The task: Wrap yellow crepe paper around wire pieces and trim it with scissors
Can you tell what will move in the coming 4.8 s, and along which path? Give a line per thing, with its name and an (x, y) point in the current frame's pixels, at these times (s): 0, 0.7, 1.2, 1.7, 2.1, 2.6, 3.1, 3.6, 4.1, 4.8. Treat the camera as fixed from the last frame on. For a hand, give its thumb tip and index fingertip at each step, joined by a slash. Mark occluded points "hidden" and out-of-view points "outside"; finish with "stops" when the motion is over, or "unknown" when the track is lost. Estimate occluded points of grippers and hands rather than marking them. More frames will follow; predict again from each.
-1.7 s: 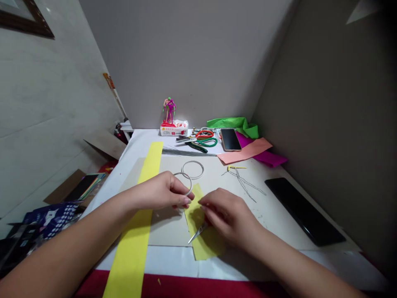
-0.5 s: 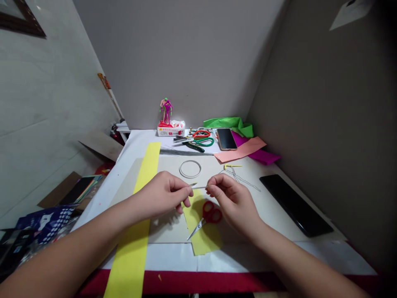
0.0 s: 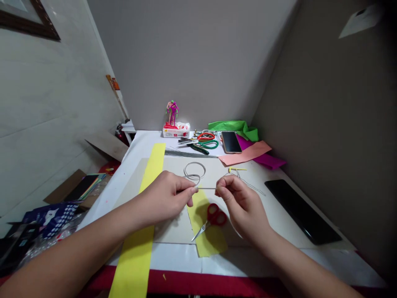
thin ring of tape: (189, 180) (199, 181) (182, 155) (178, 167) (175, 175) (186, 174) stops
short yellow crepe paper piece: (205, 226) (205, 226) (205, 226) (205, 226) (202, 205) (221, 198) (215, 209) (216, 212) (217, 215) (215, 210)
small red-handled scissors: (210, 220) (210, 220) (210, 220) (210, 220) (209, 212) hidden hidden hidden (231, 204) (231, 204)
narrow white tape strip: (207, 189) (213, 190) hidden hidden hidden (231, 181) (214, 193) (211, 186) stops
left hand: (197, 190)/(191, 207) (202, 191)/(198, 206) (184, 163)/(187, 171) unknown
right hand: (219, 187)/(219, 192) (229, 191)/(228, 197) (245, 208)/(245, 213) (206, 198)/(207, 177) (208, 181)/(214, 168) (230, 186)/(247, 169) (224, 194)/(228, 196) (221, 185)/(225, 188) stops

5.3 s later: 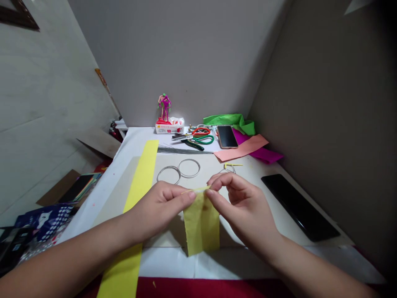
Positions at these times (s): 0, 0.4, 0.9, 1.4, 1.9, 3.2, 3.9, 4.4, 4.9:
short yellow crepe paper piece: (202, 221) (202, 226) (200, 234) (199, 234) (202, 231) (206, 234) (201, 243) (199, 252) (199, 252)
narrow white tape strip: (200, 190) (199, 194) (199, 195) (201, 196) (204, 193) (201, 192) (197, 207) (198, 219) (197, 220)
left hand: (198, 193)/(178, 213) (196, 197)/(173, 215) (197, 200)/(192, 221) (197, 202)/(182, 224) (198, 200)/(203, 212) (198, 196)/(198, 213) (197, 213)/(199, 230) (195, 226)/(192, 244) (194, 227)/(189, 240)
right hand: (209, 191)/(214, 193) (207, 188)/(214, 193) (210, 187)/(217, 195) (210, 189)/(217, 196) (213, 192)/(217, 170) (212, 190)/(214, 184) (209, 208)/(203, 212) (208, 221)/(207, 226) (207, 222)/(206, 227)

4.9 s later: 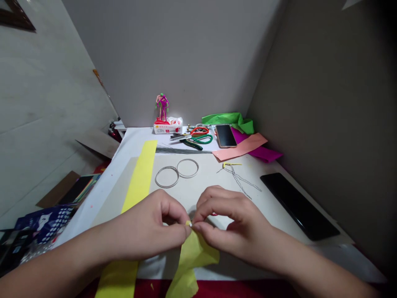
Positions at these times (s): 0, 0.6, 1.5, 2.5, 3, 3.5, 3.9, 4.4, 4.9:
short yellow crepe paper piece: (192, 257) (190, 258) (189, 259) (192, 256) (183, 228) (183, 220) (195, 222) (197, 218) (195, 219)
narrow white tape strip: (189, 223) (189, 222) (191, 222) (199, 209) (207, 182) hidden hidden hidden hidden
left hand: (186, 231)/(181, 246) (194, 231)/(177, 247) (193, 229)/(179, 249) (190, 218)/(186, 236) (173, 192)/(171, 202) (179, 187)/(180, 195) (179, 192)/(175, 209) (186, 210)/(184, 229) (182, 208)/(166, 232)
right hand: (199, 226)/(197, 232) (199, 221)/(198, 226) (198, 221)/(198, 227) (206, 204)/(207, 209) (212, 181)/(208, 183) (201, 197)/(188, 199) (196, 199)/(192, 197) (195, 203)/(192, 203) (210, 185)/(208, 189)

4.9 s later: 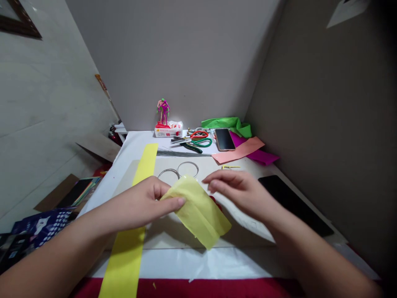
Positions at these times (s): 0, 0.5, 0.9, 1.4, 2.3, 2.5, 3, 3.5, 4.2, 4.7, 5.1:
short yellow crepe paper piece: (198, 211) (189, 214) (192, 223) (199, 206) (199, 198) (200, 204) (210, 223) (207, 218) (206, 229) (217, 208) (230, 235)
wire figure with yellow-wrapped arm: (230, 168) (231, 174) (213, 163) (205, 168) (213, 168) (217, 164) (208, 169) (188, 175) (182, 178) (178, 184) (187, 227)
left hand: (187, 201)/(173, 223) (175, 201)/(166, 223) (175, 204)/(174, 224) (187, 195)/(183, 213) (189, 183)/(192, 191) (191, 188)/(194, 196) (198, 198)/(199, 205) (198, 196)/(200, 204) (186, 177)/(193, 185) (177, 176)/(190, 185) (193, 218)/(193, 242)
right hand: (211, 182)/(208, 187) (236, 183)/(238, 184) (221, 171)/(223, 176) (213, 182)/(212, 186) (215, 175)/(215, 169) (219, 172)/(219, 170) (208, 176)/(201, 176) (197, 193)/(198, 192) (198, 204)/(201, 202) (219, 195)/(214, 193) (213, 224)/(212, 226)

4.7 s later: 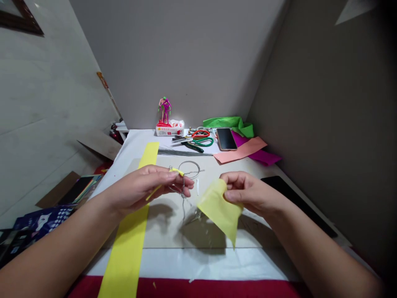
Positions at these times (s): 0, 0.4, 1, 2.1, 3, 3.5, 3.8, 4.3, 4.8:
short yellow crepe paper piece: (221, 209) (235, 238) (231, 251) (217, 233) (214, 238) (210, 227) (210, 213) (198, 193) (209, 184)
wire figure with yellow-wrapped arm: (181, 185) (190, 230) (190, 240) (189, 241) (189, 231) (191, 230) (190, 220) (179, 195) (189, 196)
left hand: (180, 176)/(193, 186) (197, 219)/(197, 244) (201, 237)/(192, 262) (197, 235)/(177, 252) (198, 228)/(177, 225) (201, 231)/(189, 234) (200, 222)/(188, 226) (187, 187)/(170, 195) (191, 186)/(182, 199)
right hand: (224, 196)/(217, 194) (217, 226)/(215, 228) (212, 241)/(205, 244) (210, 226)/(205, 233) (205, 222)/(207, 227) (202, 214)/(202, 215) (208, 197)/(204, 194) (203, 186)/(189, 199) (214, 177)/(204, 179)

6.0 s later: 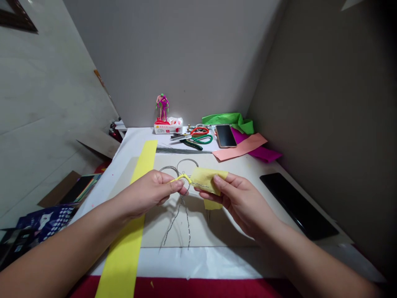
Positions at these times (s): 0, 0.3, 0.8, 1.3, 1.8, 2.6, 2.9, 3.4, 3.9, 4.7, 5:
short yellow crepe paper piece: (209, 183) (209, 183) (209, 182) (209, 182) (209, 180) (212, 183) (209, 187) (206, 190) (203, 185) (207, 192) (207, 194)
wire figure with yellow-wrapped arm: (184, 196) (184, 196) (184, 196) (183, 195) (184, 195) (186, 201) (182, 208) (180, 217) (181, 214) (186, 218) (184, 219)
left hand: (186, 181)/(186, 196) (187, 181)/(186, 196) (187, 181)/(185, 196) (188, 181)/(186, 195) (187, 181)/(186, 195) (191, 195)/(188, 203) (192, 198)/(199, 205) (189, 204)/(191, 218) (187, 197)/(186, 212) (192, 200)/(191, 213) (191, 203)/(192, 216)
right hand: (211, 176)/(201, 176) (212, 176)/(203, 174) (212, 176)/(203, 174) (211, 176)/(202, 173) (208, 183)/(201, 177) (201, 191)/(198, 184) (198, 199)/(193, 192) (196, 205)/(191, 195) (207, 196)/(203, 180) (190, 206)/(190, 204) (192, 208)/(191, 204)

